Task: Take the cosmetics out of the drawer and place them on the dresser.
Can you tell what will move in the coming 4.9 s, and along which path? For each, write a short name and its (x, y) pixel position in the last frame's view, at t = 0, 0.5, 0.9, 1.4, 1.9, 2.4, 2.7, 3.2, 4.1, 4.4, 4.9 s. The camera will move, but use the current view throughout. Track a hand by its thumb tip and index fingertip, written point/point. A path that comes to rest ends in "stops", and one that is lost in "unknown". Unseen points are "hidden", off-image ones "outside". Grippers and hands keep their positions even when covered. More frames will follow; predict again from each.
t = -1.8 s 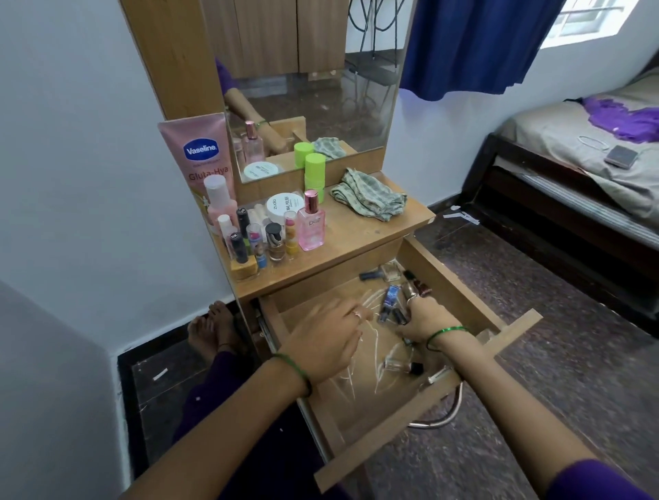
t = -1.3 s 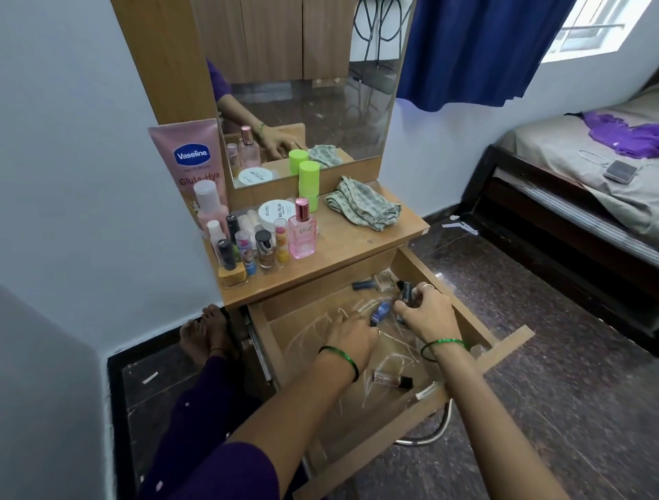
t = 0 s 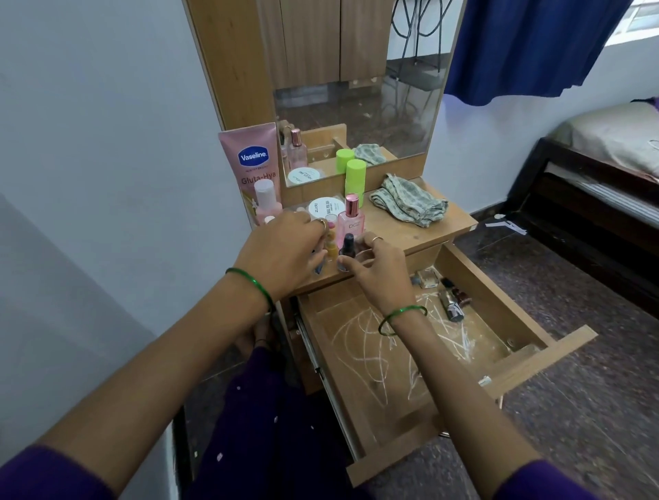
small bluish clear bottle: (320, 265) (316, 265) (313, 265) (312, 263) (309, 255) stops
black-capped nail polish with white label: (347, 252) (340, 252) (330, 254) stops
square clear nail polish with tall slate cap: (424, 278) (424, 278) (424, 278) (424, 278) (424, 278) (430, 276) (431, 272) (415, 287) (369, 198) stops
clear bottle with wide grey cap: (451, 305) (451, 305) (451, 305) (448, 298) (445, 292) (443, 287) (453, 280) (452, 261) (383, 211) (375, 209) (376, 209)
left hand: (326, 243)/(317, 236) (320, 246)/(318, 230) (309, 244)/(318, 227) (309, 246)/(311, 229) (388, 292)/(395, 282) (416, 295)/(427, 275) (415, 286)/(427, 273) (412, 275)/(412, 277) (374, 180)/(375, 172) (377, 186)/(374, 173) (418, 186)/(415, 185)
right hand: (338, 258)/(349, 252) (337, 265)/(345, 253) (340, 265)/(339, 249) (423, 290)/(420, 287) (428, 297)/(442, 290) (440, 297)/(448, 286) (450, 283)/(456, 283) (447, 265)/(457, 253) (377, 219)/(380, 209) (384, 218)/(380, 201) (484, 299)/(474, 289)

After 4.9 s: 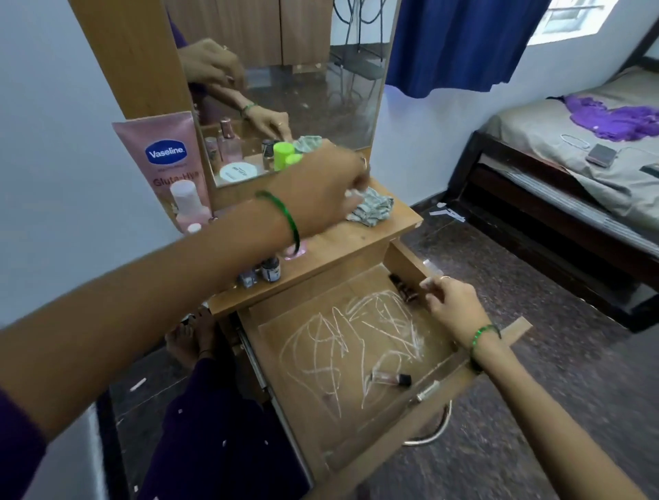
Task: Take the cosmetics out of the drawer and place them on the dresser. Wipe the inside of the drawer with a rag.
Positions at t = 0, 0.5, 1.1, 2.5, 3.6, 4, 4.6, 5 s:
green checked rag: (372, 207) (372, 207) (372, 207) (372, 207) (342, 193) (367, 194) (376, 287) (377, 287)
dark red nail polish: (403, 288) (400, 294) (397, 302) (323, 235) stops
pale pink lip gloss with black cap: (391, 379) (396, 380) (371, 354) (308, 247) (302, 251) stops
left hand: (361, 188)/(358, 185) (382, 377)/(382, 362) (371, 356)/(366, 347) (311, 247)/(307, 229) (322, 329)/(316, 289) (270, 360)/(243, 326) (270, 337)/(239, 314) (267, 336)/(235, 315)
right hand: (432, 298)/(422, 287) (396, 294)/(399, 282) (392, 303)/(401, 301) (358, 232)/(360, 229) (343, 215)/(349, 185) (374, 205)/(378, 185) (367, 299)/(390, 280) (374, 305)/(375, 277)

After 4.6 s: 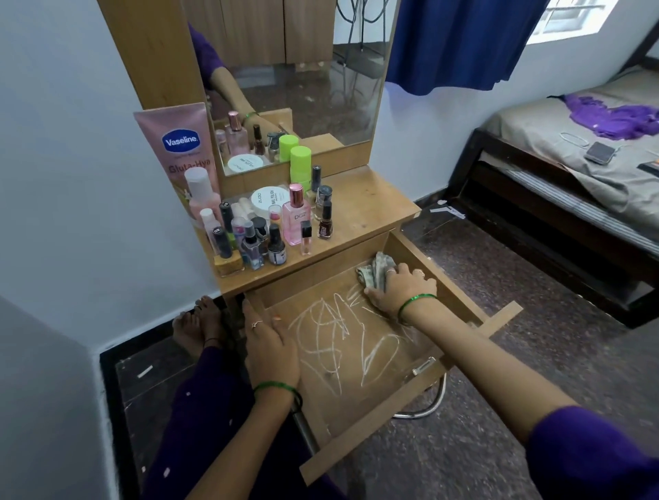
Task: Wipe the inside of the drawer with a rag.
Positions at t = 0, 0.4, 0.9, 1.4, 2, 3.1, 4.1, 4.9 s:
green checked rag: (376, 272) (377, 273) (286, 311) (285, 315) (290, 315) (313, 337) (340, 358) (391, 306)
right hand: (366, 284)/(389, 267) (374, 291)/(375, 265) (294, 338)/(285, 320) (301, 334)/(293, 329) (310, 344)/(296, 332) (315, 375)/(310, 339) (348, 373)/(345, 321) (394, 311)/(392, 270)

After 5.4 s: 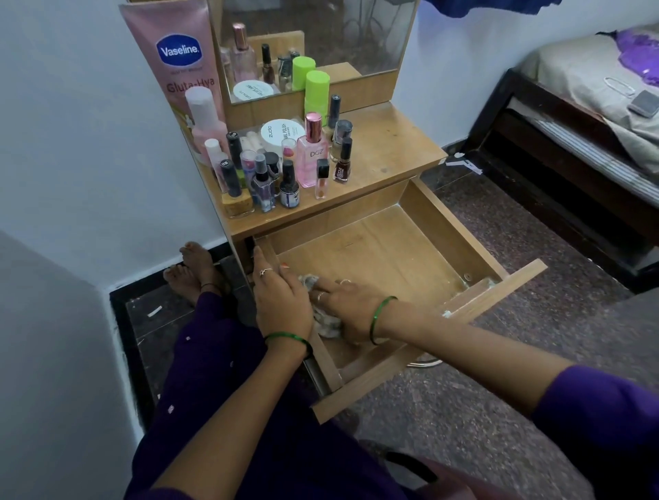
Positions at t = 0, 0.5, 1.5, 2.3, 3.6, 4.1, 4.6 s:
green checked rag: (321, 309) (378, 298) (403, 312) (352, 238) (306, 250) (347, 328) (350, 293)
left hand: (281, 261)/(254, 243) (280, 263)/(251, 244) (281, 265)/(254, 246) (280, 264)/(254, 245) (287, 261)/(262, 251) (307, 313)/(298, 304) (317, 333)/(277, 261)
right hand: (337, 328)/(311, 298) (386, 288)/(378, 286) (402, 296)/(409, 303) (357, 264)/(346, 235) (306, 282)/(310, 268) (366, 330)/(355, 323) (359, 308)/(348, 270)

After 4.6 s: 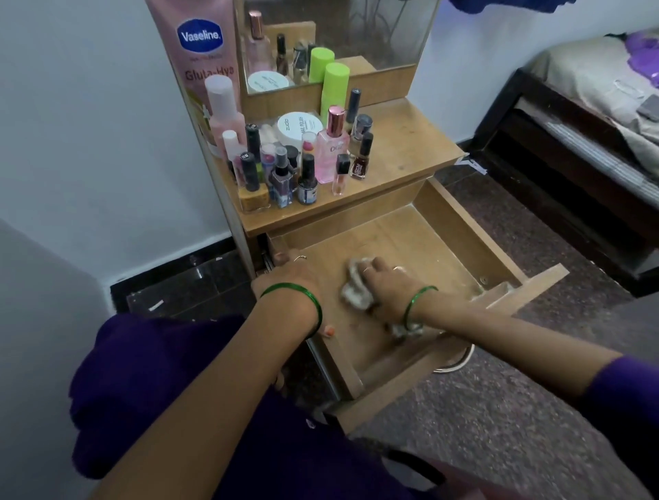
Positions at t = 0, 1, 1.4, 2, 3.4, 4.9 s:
green checked rag: (362, 291) (425, 311) (406, 325) (380, 343) (354, 254) (402, 216)
right hand: (372, 307)/(360, 268) (419, 299)/(426, 302) unknown

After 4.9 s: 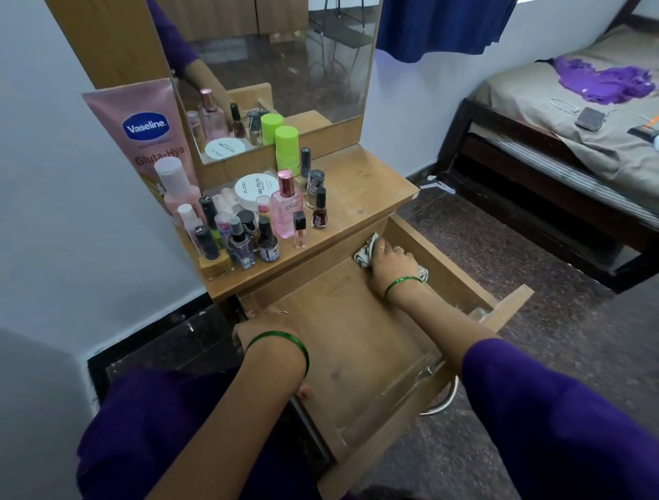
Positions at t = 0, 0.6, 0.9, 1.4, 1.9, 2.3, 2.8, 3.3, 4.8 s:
green checked rag: (371, 254) (378, 256) (389, 266) (427, 296) (451, 301) (464, 291) (363, 262) (307, 353) (346, 164)
left hand: (274, 343)/(262, 315) (277, 351)/(274, 318) (279, 353)/(269, 312) (280, 351)/(270, 313) (284, 344)/(267, 311) (279, 347)/(272, 315) (297, 386)/(264, 318) (304, 396)/(262, 314) (278, 339)/(255, 306)
right hand: (378, 263)/(383, 241) (386, 274)/(392, 256) (390, 268)/(398, 265) (397, 272)/(393, 262) (422, 309)/(418, 301) (419, 326)/(421, 310) (358, 268)/(368, 264) (316, 368)/(305, 356) (343, 188)/(352, 173)

